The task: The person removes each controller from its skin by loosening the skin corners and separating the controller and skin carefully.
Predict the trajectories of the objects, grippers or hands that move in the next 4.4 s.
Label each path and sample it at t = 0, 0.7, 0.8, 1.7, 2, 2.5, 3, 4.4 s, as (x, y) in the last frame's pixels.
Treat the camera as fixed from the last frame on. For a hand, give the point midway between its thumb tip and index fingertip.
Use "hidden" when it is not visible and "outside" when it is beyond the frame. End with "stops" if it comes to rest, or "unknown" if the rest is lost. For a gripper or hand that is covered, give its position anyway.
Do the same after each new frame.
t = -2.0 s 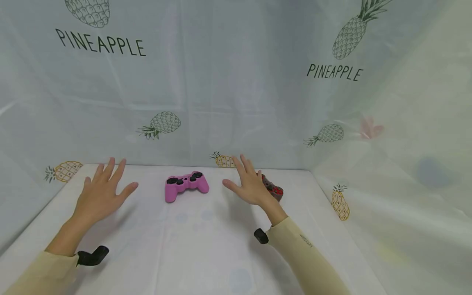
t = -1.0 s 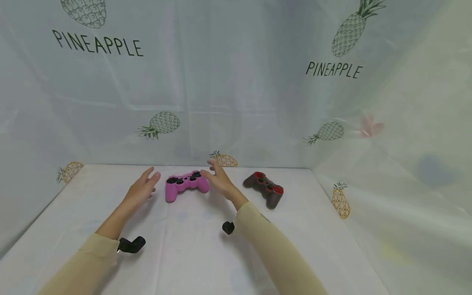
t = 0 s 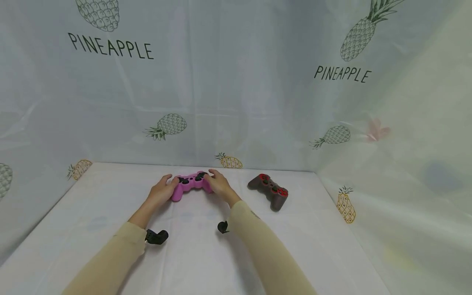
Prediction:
black game controller in pink skin: (192, 182) (191, 182) (192, 182) (194, 187) (194, 187) (195, 190) (194, 193) (204, 214)
left hand: (172, 178) (175, 181) (175, 180) (178, 188) (177, 189) (178, 192) (179, 192) (191, 212)
right hand: (206, 173) (203, 175) (203, 175) (207, 183) (208, 184) (209, 187) (207, 185) (218, 216)

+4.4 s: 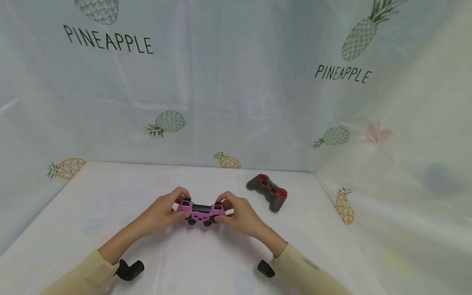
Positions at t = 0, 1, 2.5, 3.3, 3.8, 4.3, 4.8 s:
black game controller in pink skin: (201, 212) (200, 225) (198, 230) (199, 235) stops
left hand: (188, 210) (190, 229) (186, 232) (187, 238) (184, 242) stops
right hand: (216, 214) (215, 230) (209, 226) (213, 232) (209, 235) stops

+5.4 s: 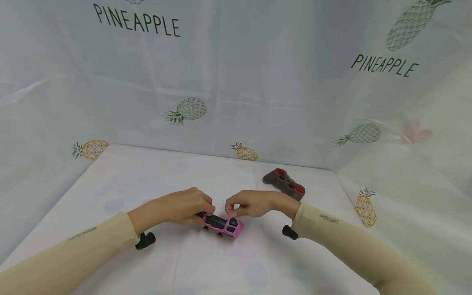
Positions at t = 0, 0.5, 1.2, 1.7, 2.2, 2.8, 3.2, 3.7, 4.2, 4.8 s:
black game controller in pink skin: (217, 224) (218, 219) (222, 211) stops
left hand: (203, 227) (205, 220) (213, 210) stops
right hand: (232, 220) (239, 217) (245, 211) (246, 207) (244, 204) (239, 209) stops

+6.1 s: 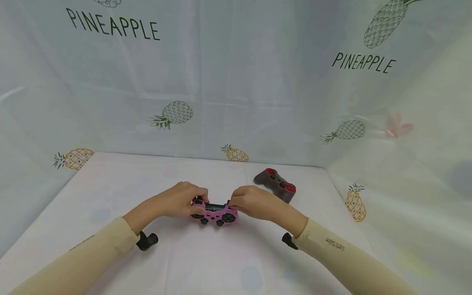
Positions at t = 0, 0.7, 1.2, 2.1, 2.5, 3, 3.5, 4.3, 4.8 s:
right hand: (233, 211) (233, 209) (233, 211) (245, 219) (243, 214) (240, 210) (240, 211) (240, 212) (243, 214)

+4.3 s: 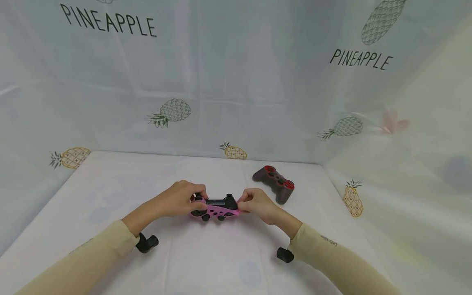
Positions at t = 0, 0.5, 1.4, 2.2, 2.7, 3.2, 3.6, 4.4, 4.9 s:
black game controller in pink skin: (215, 208) (215, 206) (214, 207) (215, 211) (217, 216) (218, 220) stops
left hand: (206, 208) (207, 205) (206, 206) (206, 212) (206, 213) (212, 218) (212, 222) (208, 225) (208, 223)
right hand: (240, 210) (243, 212) (239, 204) (221, 210) (225, 217) (228, 219) (229, 220) (227, 220) (226, 221)

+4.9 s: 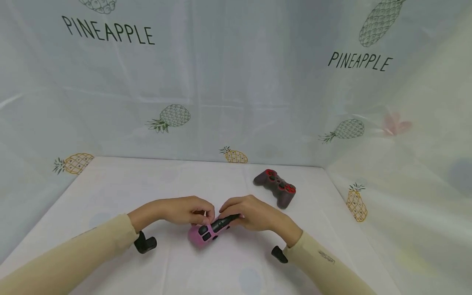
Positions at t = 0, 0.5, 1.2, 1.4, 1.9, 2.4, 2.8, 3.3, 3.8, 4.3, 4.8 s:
black game controller in pink skin: (216, 227) (213, 231) (212, 221) (211, 219) (208, 219) stops
left hand: (207, 227) (202, 222) (186, 215) (186, 214) (183, 214) (182, 215) (184, 215) (195, 212) (194, 212) (192, 215) (188, 215)
right hand: (225, 225) (223, 230) (223, 221) (220, 220) (214, 218) stops

